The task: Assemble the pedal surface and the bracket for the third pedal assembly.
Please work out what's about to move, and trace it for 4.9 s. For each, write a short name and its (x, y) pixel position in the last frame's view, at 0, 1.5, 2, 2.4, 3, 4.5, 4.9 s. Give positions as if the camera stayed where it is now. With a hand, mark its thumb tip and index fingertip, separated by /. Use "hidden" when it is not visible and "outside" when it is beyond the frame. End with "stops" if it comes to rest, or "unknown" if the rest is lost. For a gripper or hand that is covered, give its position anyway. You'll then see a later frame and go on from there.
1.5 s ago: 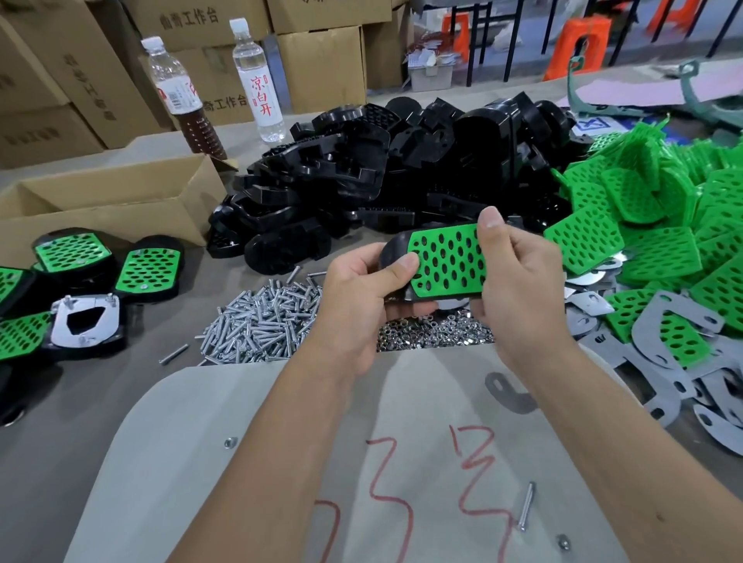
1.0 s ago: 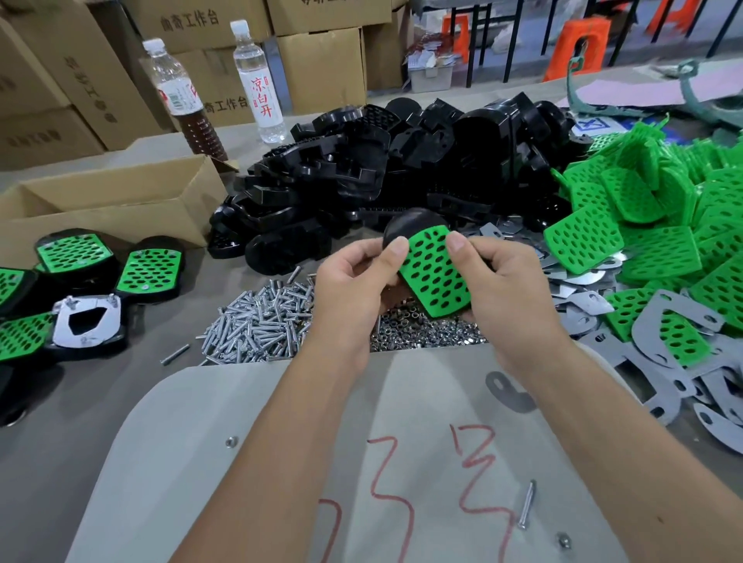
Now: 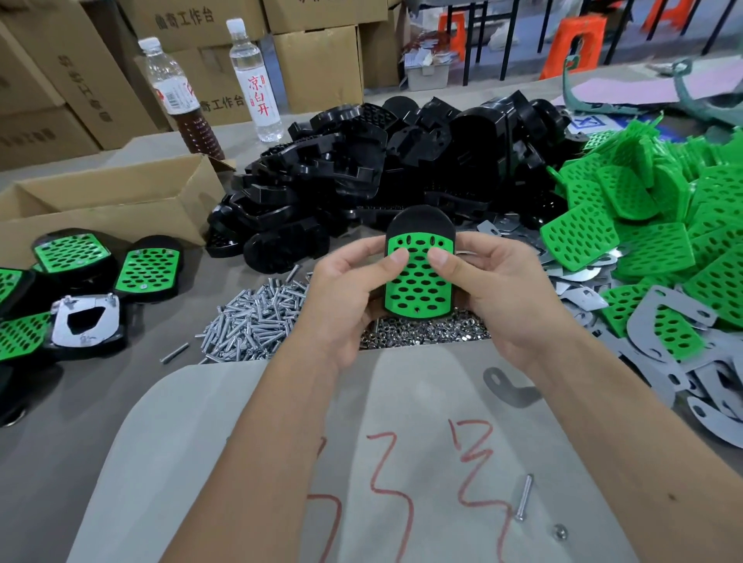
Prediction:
black pedal with green perforated surface: (419, 265) (287, 238) (372, 257) (393, 262) (409, 269) (383, 244) (373, 255)
silver screw: hidden hidden hidden (436, 250) (421, 256) (398, 221) (388, 234)
left hand: (406, 257)/(406, 244) (262, 233)/(286, 220) (360, 237)/(359, 245) (392, 258)/(375, 245) (408, 267)/(391, 254) (376, 240)/(362, 229) (359, 251)/(355, 240)
right hand: (437, 255)/(425, 244) (327, 305)/(336, 303) (428, 262)/(419, 265) (447, 242)/(447, 251) (431, 256)/(437, 267) (431, 247)/(463, 295) (432, 280)/(443, 298)

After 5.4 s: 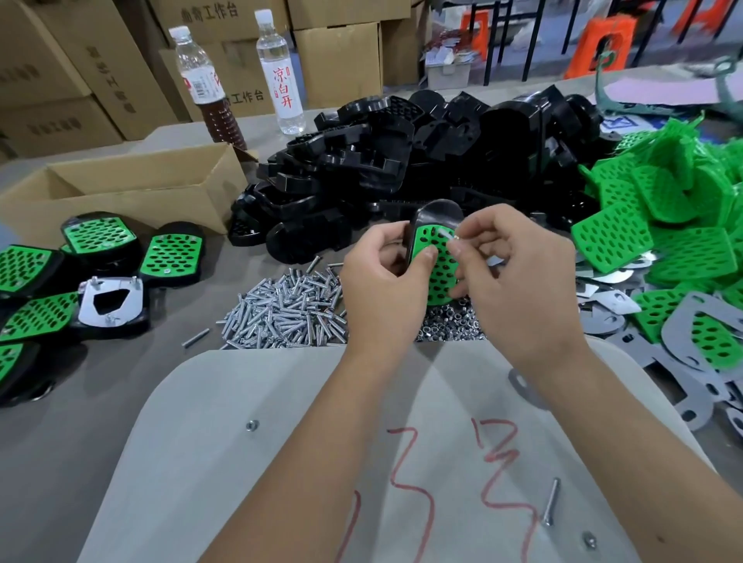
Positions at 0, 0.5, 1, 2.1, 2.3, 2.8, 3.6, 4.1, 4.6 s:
black pedal with green perforated surface: (437, 252) (443, 247) (432, 246) (372, 230) (384, 233) (376, 233) (402, 246) (397, 253) (402, 238)
silver screw: (424, 227) (436, 227) (450, 228) (378, 204) (387, 208) (378, 207) (411, 226) (404, 233) (407, 212)
silver screw: (450, 238) (443, 241) (417, 222) (344, 218) (357, 220) (348, 219) (384, 233) (377, 240) (380, 224)
silver screw: hidden hidden hidden hidden hidden (414, 276) (421, 273) (418, 274) (432, 265)
left hand: (426, 251)/(416, 233) (442, 260)/(437, 243) (420, 240)/(410, 227) (366, 243)/(354, 229) (379, 247)/(362, 233) (374, 243)/(349, 231) (409, 255)/(380, 244) (404, 262)/(375, 249) (409, 248)/(379, 237)
right hand: (460, 242)/(458, 242) (450, 240)/(452, 243) (520, 188)/(514, 227) (412, 306)/(421, 294) (438, 254)/(444, 257) (419, 286)/(417, 287) (429, 265)/(427, 267) (429, 267)/(430, 273) (439, 246)/(458, 232)

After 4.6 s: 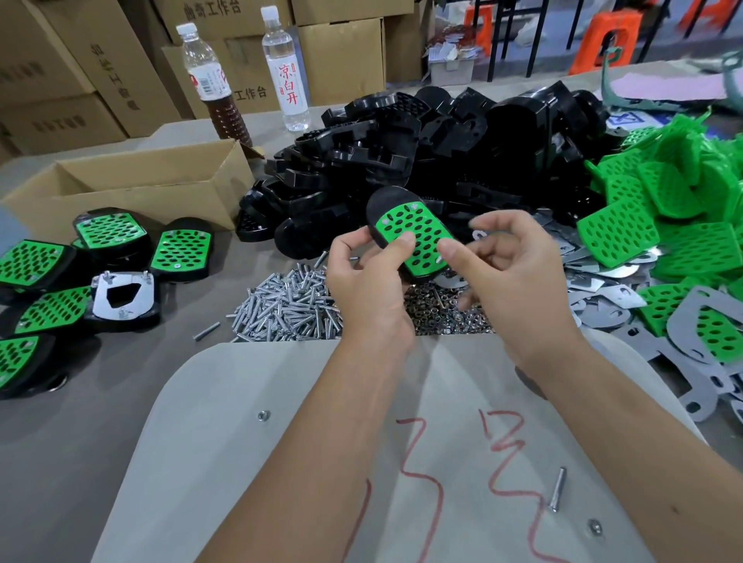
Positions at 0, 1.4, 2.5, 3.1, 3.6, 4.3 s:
black pedal with green perforated surface: (409, 233) (386, 241) (410, 244) (441, 252) stops
silver screw: (413, 208) (358, 232) (387, 228) (414, 230) (416, 229) (421, 235)
silver screw: (387, 219) (381, 210) hidden hidden hidden (462, 228)
silver screw: (438, 260) (416, 256) (435, 270) (448, 292) (447, 294) (450, 300)
left hand: (415, 243)/(386, 233) (391, 248)/(397, 225) (419, 247)/(419, 227) (444, 259)/(442, 232) (446, 258)/(446, 226) (451, 243)/(453, 220)
right hand: (446, 241)/(464, 228) (430, 263)/(443, 246) (446, 260)/(441, 255) (465, 236)/(441, 248) (470, 236)/(437, 240) (467, 237)/(440, 236)

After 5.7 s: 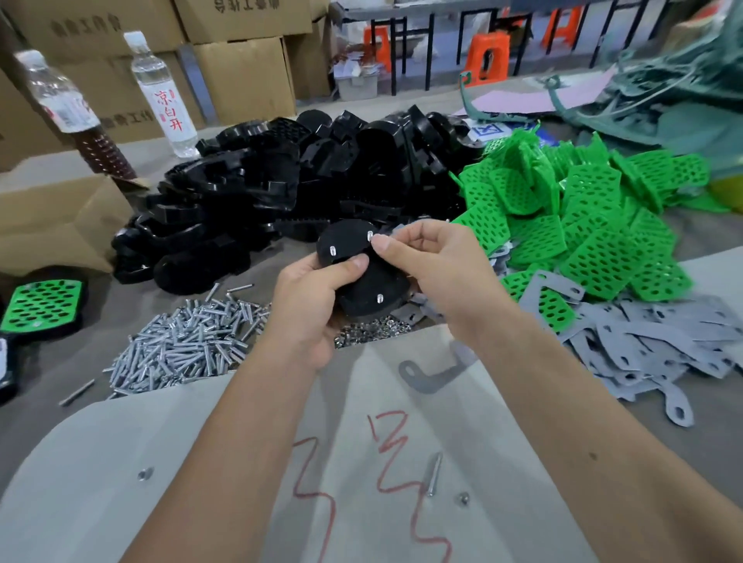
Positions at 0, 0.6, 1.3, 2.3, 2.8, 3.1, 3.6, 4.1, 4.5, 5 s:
black pedal with green perforated surface: (361, 269) (516, 278) (344, 282) (334, 284) (345, 290) (341, 291) (344, 300) (342, 297) (342, 292) (333, 282)
large gray curved metal bracket: (535, 291) (569, 286) (403, 244) (348, 277) (353, 285) (353, 289) (347, 297) (343, 302) (339, 291) (343, 282)
silver screw: (332, 251) (498, 248) (318, 263) hidden hidden hidden hidden hidden hidden hidden
silver screw: (370, 236) (535, 247) (353, 252) hidden hidden hidden hidden hidden hidden hidden
silver screw: (380, 298) (536, 309) (361, 312) hidden hidden hidden hidden hidden hidden hidden
left hand: (365, 264)/(368, 248) (522, 273)/(524, 262) (348, 278)/(350, 261) (339, 282)/(343, 265) (347, 283)/(353, 264) (336, 285)/(349, 278) (303, 251)/(340, 262) (306, 251)/(340, 272) (299, 243)/(339, 259) (310, 236)/(339, 261)
right hand: (375, 240)/(387, 254) (576, 300)/(564, 284) (414, 201)/(405, 222) (349, 264)/(338, 236) (349, 262)/(336, 245) (348, 264)/(333, 248) (341, 267)/(325, 267) (336, 272)/(317, 267) (338, 268)/(331, 233) (334, 259)/(335, 267)

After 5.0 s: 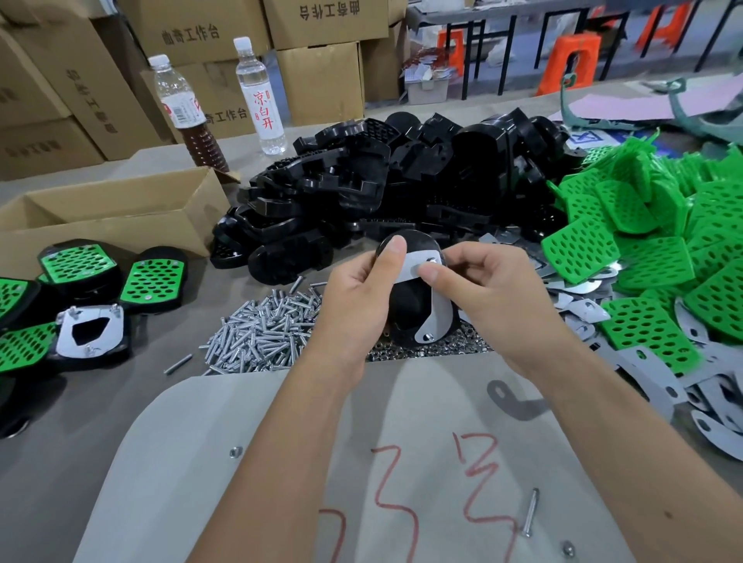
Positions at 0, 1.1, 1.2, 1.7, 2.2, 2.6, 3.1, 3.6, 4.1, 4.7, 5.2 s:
black pedal with green perforated surface: (416, 288) (424, 280) (424, 280) (426, 268) (469, 231) (528, 211) (549, 202) (534, 209) (497, 224) (462, 239) (458, 246)
large gray curved metal bracket: (437, 290) (440, 285) (440, 286) (441, 276) (482, 236) (541, 216) (561, 206) (546, 213) (511, 228) (473, 245) (469, 251)
small gray curved metal bracket: hidden hidden hidden hidden hidden (398, 282) (398, 282) (396, 283) (429, 312) (404, 292) (382, 277)
left hand: (398, 239)/(422, 267) (393, 256)/(410, 267) (393, 259)/(415, 266) (394, 244)/(410, 256) (420, 217)/(435, 236) (491, 334)/(489, 314) (496, 299)/(470, 300) (489, 313)/(474, 308) (443, 316)/(432, 297) (388, 284)/(391, 278) (380, 268)/(352, 237)
right hand: (420, 265)/(419, 273) (432, 270)/(429, 269) (430, 272)/(431, 269) (444, 260)/(435, 259) (489, 228)/(481, 222) (553, 209)/(544, 212) (571, 204)/(567, 201) (554, 207)/(550, 209) (518, 219)/(513, 216) (475, 232)/(473, 225) (473, 236)/(473, 233)

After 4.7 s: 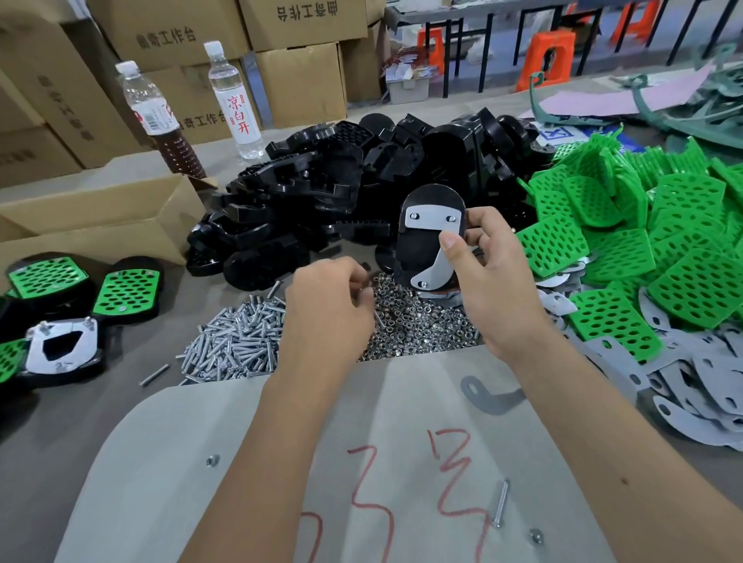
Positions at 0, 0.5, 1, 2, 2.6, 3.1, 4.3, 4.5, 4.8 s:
black pedal with green perforated surface: (430, 238) (427, 245) (403, 257) (394, 265) (389, 271) (384, 275) (379, 273) (373, 274) (366, 269)
large gray curved metal bracket: (441, 244) (437, 250) (420, 263) (411, 271) (406, 278) (403, 281) (399, 278) (392, 277) (385, 272)
small gray curved metal bracket: (376, 293) (355, 278) (381, 282) (379, 281) (375, 287) (373, 290) (365, 290) (361, 289) (353, 287)
left hand: (361, 285)/(364, 279) (352, 269)/(323, 240) (380, 257)/(366, 257) (380, 257)/(357, 262) (383, 261)/(385, 254) (375, 265)/(378, 263) (379, 268)/(367, 264) (369, 266)/(362, 267) (356, 257)/(366, 251)
right hand: (442, 231)/(440, 224) (440, 234)/(440, 232) (416, 251)/(415, 244) (407, 255)/(404, 247) (401, 258)/(395, 251) (401, 259)/(405, 251) (405, 269)/(392, 256) (402, 248)/(392, 250) (429, 240)/(414, 252)

